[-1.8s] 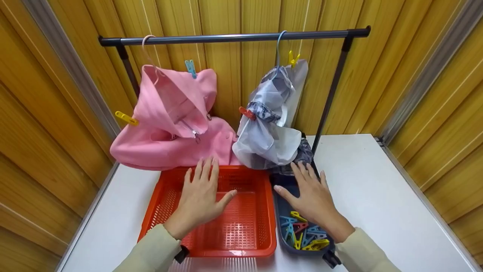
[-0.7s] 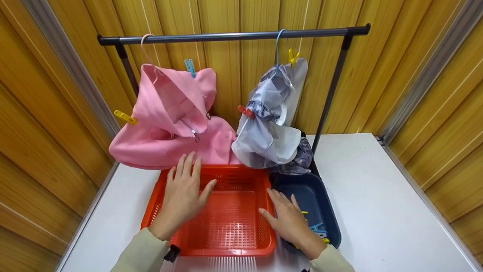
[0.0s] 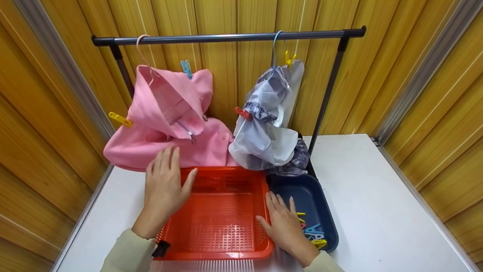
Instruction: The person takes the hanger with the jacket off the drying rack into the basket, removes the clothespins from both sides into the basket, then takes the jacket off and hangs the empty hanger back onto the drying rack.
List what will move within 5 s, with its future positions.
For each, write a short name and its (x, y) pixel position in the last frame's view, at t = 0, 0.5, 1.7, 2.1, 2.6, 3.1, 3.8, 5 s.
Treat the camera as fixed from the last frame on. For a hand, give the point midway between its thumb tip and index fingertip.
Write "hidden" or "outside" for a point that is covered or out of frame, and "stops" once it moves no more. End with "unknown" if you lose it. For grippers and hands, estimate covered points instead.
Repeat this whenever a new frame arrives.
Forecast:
left hand: (190, 161) (175, 155) (146, 136) (133, 132) (122, 130) (126, 127) (140, 130) (134, 130)

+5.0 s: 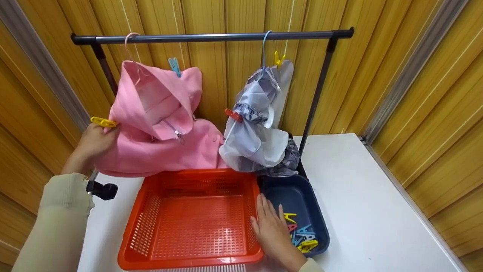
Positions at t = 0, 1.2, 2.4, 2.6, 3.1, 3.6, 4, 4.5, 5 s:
pink hooded jacket: (155, 125) (154, 120) (159, 129) (159, 130) (163, 137) (165, 143) (167, 146) (171, 150) (174, 151)
pink plastic hanger: (135, 62) (124, 58) (133, 84) (133, 86) (142, 108) (141, 121) (145, 131) (149, 143) (157, 152)
light blue clothespin: (174, 66) (161, 51) (168, 64) (168, 65) (175, 76) (177, 85) (181, 90) (184, 100) (189, 107)
yellow clothespin: (103, 122) (100, 130) (111, 158) (112, 161) (117, 175) (119, 186) (122, 192) (126, 200) (130, 205)
left hand: (119, 133) (115, 140) (129, 159) (130, 161) (135, 174) (138, 183) (141, 187) (145, 194) (146, 197)

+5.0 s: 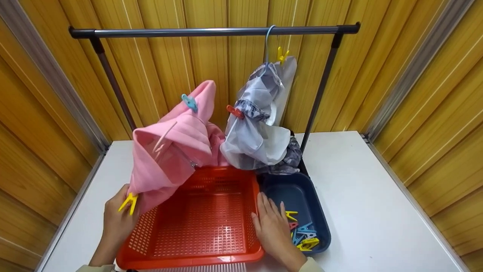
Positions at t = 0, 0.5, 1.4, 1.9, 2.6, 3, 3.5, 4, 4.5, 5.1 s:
pink plastic hanger: (157, 149) (168, 158) (192, 173) (197, 177) (202, 180) (204, 182) stops
light blue clothespin: (190, 104) (192, 105) (203, 113) (207, 117) (212, 121) (214, 124) (215, 125) (215, 125) (212, 126) (218, 127)
yellow clothespin: (130, 202) (131, 204) (135, 206) (137, 208) (139, 210) (141, 211) stops
right hand: (259, 206) (260, 200) (261, 178) (257, 167) (251, 156) (246, 149) (239, 145) (232, 139) (223, 137) (219, 136)

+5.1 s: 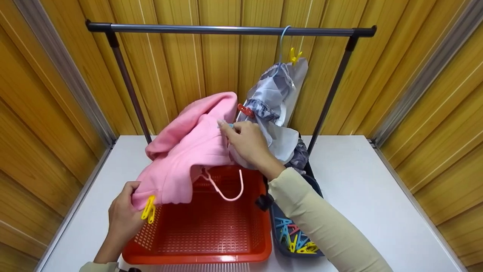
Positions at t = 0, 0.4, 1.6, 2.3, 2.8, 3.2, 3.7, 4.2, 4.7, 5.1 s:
pink hooded jacket: (189, 147) (188, 148) (188, 145) (188, 143) (187, 141) (186, 139) stops
pink plastic hanger: (213, 183) (213, 183) (211, 179) (210, 175) (208, 172) (208, 168) (207, 164) (208, 163) (208, 161) (209, 159)
light blue clothespin: (229, 125) (226, 126) (230, 129) (248, 141) (259, 147) (264, 151) (273, 156) (282, 163) (286, 171) (289, 181)
yellow clothespin: (149, 209) (150, 209) (148, 206) (148, 204) (148, 202) (149, 200) (149, 198) (150, 198) stops
right hand: (229, 135) (232, 135) (244, 140) (263, 154) (273, 162) (279, 164) (287, 169) (295, 175) (298, 183) (299, 192)

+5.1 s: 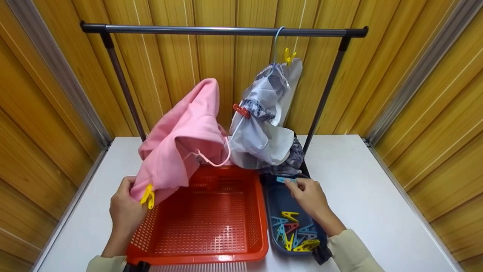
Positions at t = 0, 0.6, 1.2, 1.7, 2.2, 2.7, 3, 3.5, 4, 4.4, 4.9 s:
pink plastic hanger: (205, 159) (207, 153) (208, 144) (208, 137) (211, 129) (214, 128) (214, 127) (216, 126) (218, 127) stops
light blue clothespin: (285, 180) (284, 195) (288, 202) (275, 211) stops
yellow clothespin: (148, 196) (151, 192) (154, 187) (156, 183) (162, 179) (168, 178) (170, 178) (174, 178) (176, 178) (179, 180) (182, 180)
left hand: (150, 188) (152, 186) (155, 182) (157, 178) (162, 175) (165, 174) (166, 174) (170, 175) (172, 176) (175, 178) (179, 179)
right hand: (294, 190) (294, 205) (294, 211) (290, 207) (279, 200) (265, 198) (260, 197) (247, 199) (234, 200) (226, 202) (214, 204)

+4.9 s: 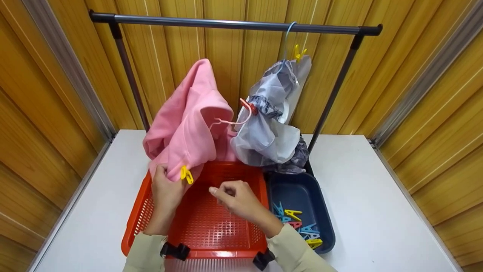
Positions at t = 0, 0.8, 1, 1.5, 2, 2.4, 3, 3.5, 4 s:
yellow clothespin: (186, 175) (189, 177) (189, 176) (191, 177) (193, 178) (194, 178) (197, 181) (206, 181) (219, 178)
right hand: (219, 200) (203, 194) (199, 194) (195, 193) (199, 195) (202, 194) (208, 197) (218, 196) (229, 194)

